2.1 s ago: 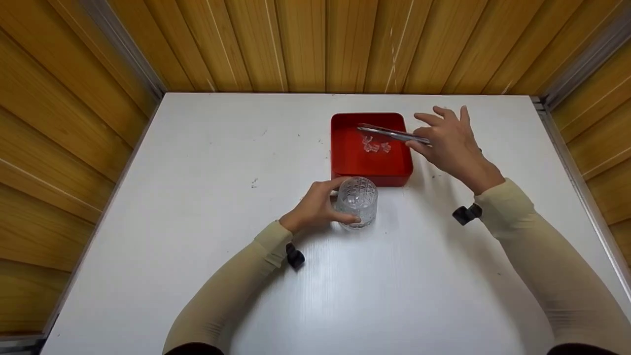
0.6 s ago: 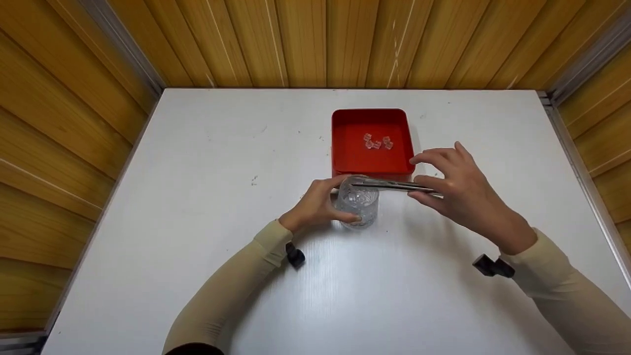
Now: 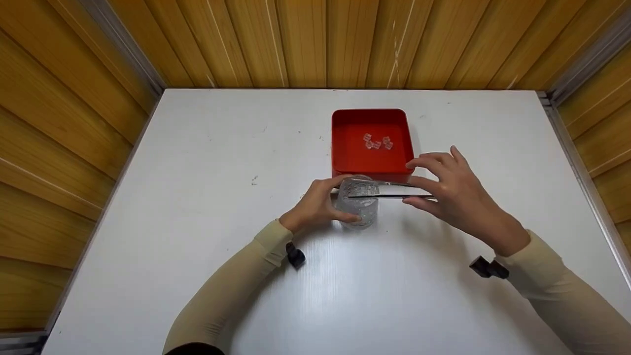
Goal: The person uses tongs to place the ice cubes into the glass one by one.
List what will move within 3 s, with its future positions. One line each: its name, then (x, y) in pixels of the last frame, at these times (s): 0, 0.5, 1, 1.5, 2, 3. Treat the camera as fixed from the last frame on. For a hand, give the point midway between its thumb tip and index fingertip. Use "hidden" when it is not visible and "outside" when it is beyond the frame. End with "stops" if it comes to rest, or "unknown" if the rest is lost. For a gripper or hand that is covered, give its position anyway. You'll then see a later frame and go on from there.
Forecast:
metal tongs: (390, 190) (393, 181) (402, 155) (403, 140) (399, 124) (395, 122)
right hand: (411, 195) (413, 186) (425, 166) (426, 150) (418, 133) (410, 134)

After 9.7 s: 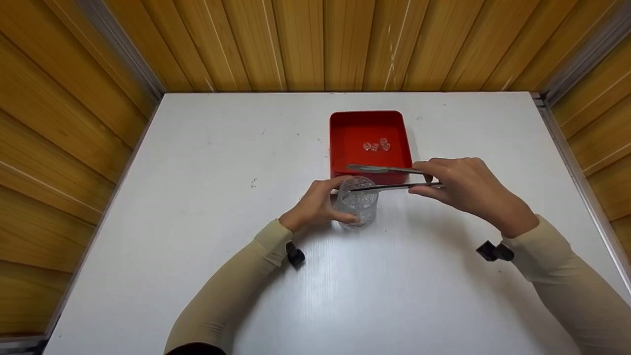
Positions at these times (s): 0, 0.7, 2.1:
metal tongs: (392, 178) (399, 148) (393, 131)
right hand: (416, 186) (422, 156) (409, 141)

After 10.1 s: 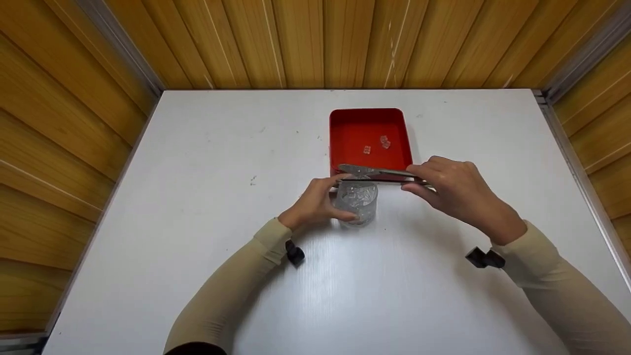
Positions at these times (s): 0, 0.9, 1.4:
metal tongs: (384, 177) (390, 147) (391, 134)
right hand: (410, 187) (415, 158) (414, 146)

